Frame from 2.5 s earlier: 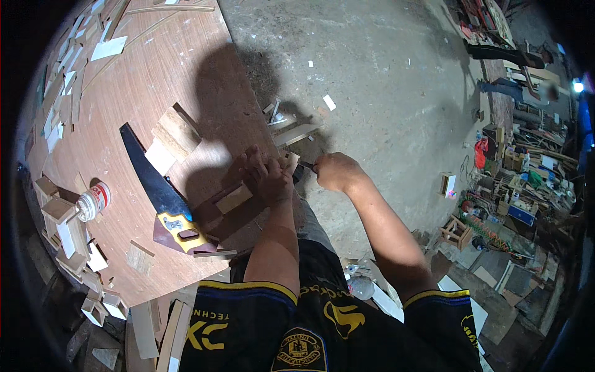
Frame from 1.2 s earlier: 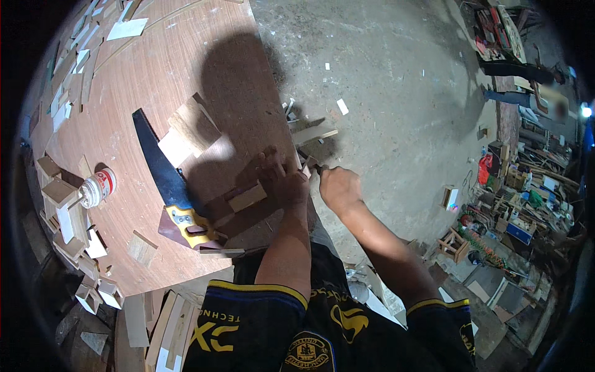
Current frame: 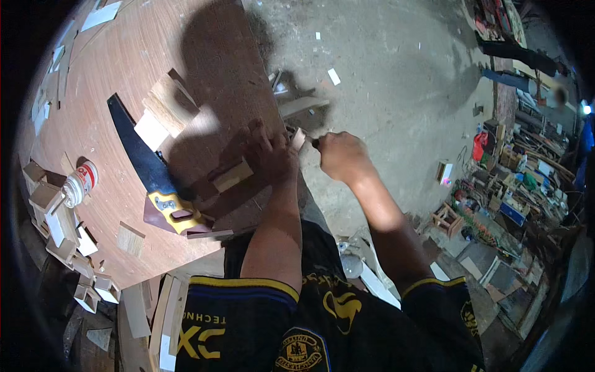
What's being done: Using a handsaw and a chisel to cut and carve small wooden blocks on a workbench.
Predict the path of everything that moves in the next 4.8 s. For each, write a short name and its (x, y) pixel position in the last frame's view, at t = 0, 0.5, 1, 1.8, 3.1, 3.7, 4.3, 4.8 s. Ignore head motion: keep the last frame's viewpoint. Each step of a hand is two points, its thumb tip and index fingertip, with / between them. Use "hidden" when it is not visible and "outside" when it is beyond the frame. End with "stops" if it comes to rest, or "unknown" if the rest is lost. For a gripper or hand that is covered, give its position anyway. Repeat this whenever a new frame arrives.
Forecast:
long light wooden block: (297, 140) (295, 142) (298, 146) (297, 143) (296, 145) (304, 145) (330, 202) (324, 253)
thin saw blade with black handle: (313, 141) (311, 142) (308, 139) (308, 137) (310, 142) (335, 141) (325, 204) (287, 246)
left hand: (283, 138)/(273, 132) (295, 139)/(279, 139) (294, 137)/(279, 137) (286, 141)/(278, 135) (288, 143)/(281, 132) (270, 133)/(270, 126) (308, 140)/(347, 154) (255, 192)/(333, 224)
right hand: (321, 151)/(321, 151) (322, 151)/(321, 150) (322, 150)/(323, 150) (321, 152)/(319, 152) (321, 151)/(323, 151) (341, 179)/(343, 165) (357, 247)/(372, 239) (350, 268)/(364, 262)

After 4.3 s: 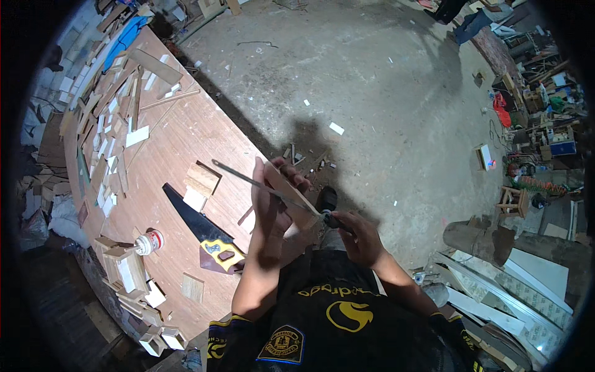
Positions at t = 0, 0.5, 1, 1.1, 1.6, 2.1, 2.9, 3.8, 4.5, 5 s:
long light wooden block: (290, 195) (258, 210) (236, 230) (235, 232) (215, 242) (219, 236) (293, 208) (299, 202) (296, 186) (299, 204)
thin saw blade with black handle: (283, 196) (246, 216) (221, 240) (224, 238) (227, 230) (289, 161) (323, 201) (302, 171) (305, 169) (326, 177)
left hand: (253, 161)/(281, 159) (200, 172)/(232, 175) (184, 183)/(207, 193) (179, 188)/(203, 196) (138, 228)/(174, 216) (156, 201)/(184, 203) (273, 189)/(291, 188) (290, 192)/(291, 200) (296, 191)/(291, 183) (288, 204)/(278, 193)
right hand: (340, 229)/(333, 210) (328, 244)/(316, 223) (314, 262)/(302, 242) (315, 262)/(303, 243) (318, 260)/(307, 237) (319, 260)/(323, 236) (308, 228)/(313, 205) (305, 210)/(316, 207) (310, 202)/(318, 203) (334, 204)/(334, 194)

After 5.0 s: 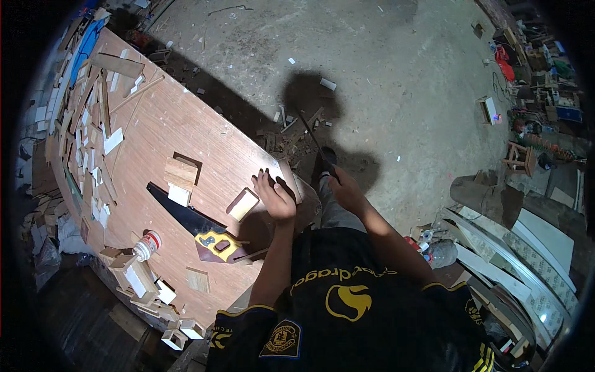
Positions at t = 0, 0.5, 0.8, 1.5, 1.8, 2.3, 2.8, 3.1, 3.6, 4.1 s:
long light wooden block: (290, 180) (287, 170) (293, 172) (292, 168) (290, 169) (291, 168) (289, 169) (288, 169) (287, 162) (290, 162)
thin saw blade with black handle: (317, 146) (304, 161) (292, 157) (288, 158) (286, 158) (283, 159) (285, 162) (287, 164) (289, 166) (293, 158)
left hand: (277, 183)/(266, 171) (281, 169)/(270, 157) (284, 166)/(274, 156) (286, 166)/(272, 157) (284, 167)/(276, 158) (290, 167)/(276, 157) (297, 178)/(279, 165) (295, 174)/(276, 160) (269, 159)/(265, 158) (276, 162)/(270, 157)
right hand: (329, 177)/(329, 164) (318, 182)/(316, 160) (306, 184)/(305, 165) (300, 184)/(303, 177) (299, 184)/(301, 174) (295, 180)/(301, 179) (287, 172)/(291, 173) (292, 168)/(296, 168) (297, 162)/(301, 161) (304, 162)/(309, 162)

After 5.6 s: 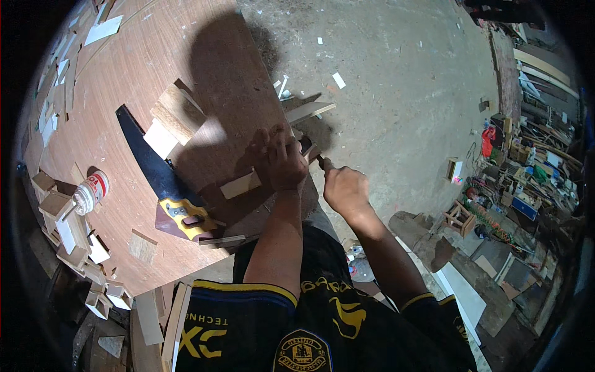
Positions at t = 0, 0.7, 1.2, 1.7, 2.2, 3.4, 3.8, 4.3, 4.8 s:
left hand: (298, 147)/(294, 144) (292, 148)/(291, 141) (296, 149)/(295, 145) (296, 149)/(290, 143) (299, 151)/(291, 136) (292, 152)/(289, 133) (293, 151)/(287, 134) (294, 149)/(289, 128) (288, 149)/(283, 130)
right hand: (330, 174)/(334, 169) (338, 180)/(338, 176) (330, 172)/(333, 170) (330, 168)/(333, 167) stops

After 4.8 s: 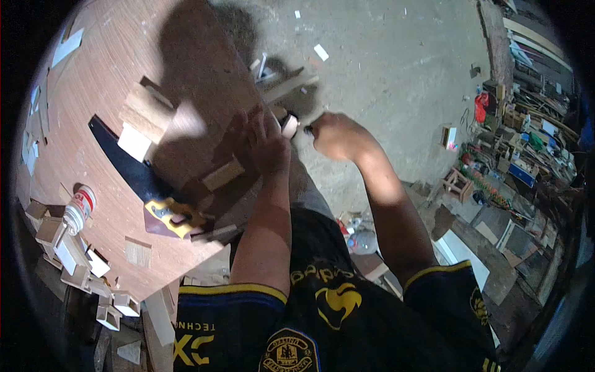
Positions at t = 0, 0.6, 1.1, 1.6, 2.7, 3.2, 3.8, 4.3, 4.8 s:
left hand: (273, 129)/(265, 109) (278, 131)/(269, 111) (278, 130)/(268, 109) (277, 129)/(269, 112) (277, 131)/(270, 112) (284, 127)/(271, 108) (293, 120)/(278, 113) (285, 128)/(276, 119) (280, 127)/(269, 104)

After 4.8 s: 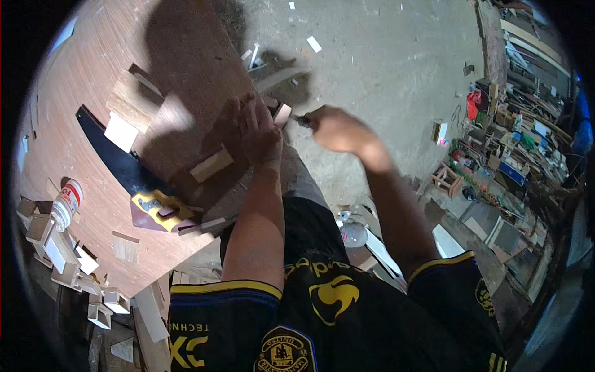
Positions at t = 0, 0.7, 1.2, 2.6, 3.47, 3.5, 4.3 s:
long light wooden block: (282, 116) (288, 106) (284, 105) (285, 104) (280, 109) (276, 104) (282, 103)
thin saw blade with black handle: (301, 120) (299, 112) (298, 107) (294, 106) (297, 112) (294, 108) (298, 101)
left hand: (271, 118)/(260, 94) (263, 97)/(257, 93) (267, 101)/(256, 95) (275, 101)/(262, 100) (282, 105)/(265, 101) (280, 105)/(263, 100) (278, 100)/(259, 98)
right hand: (313, 132)/(308, 127) (313, 111)/(310, 109) (305, 114)/(308, 112) (304, 115)/(300, 113) (310, 116)/(307, 115) (309, 117)/(306, 116) (312, 108)/(308, 107)

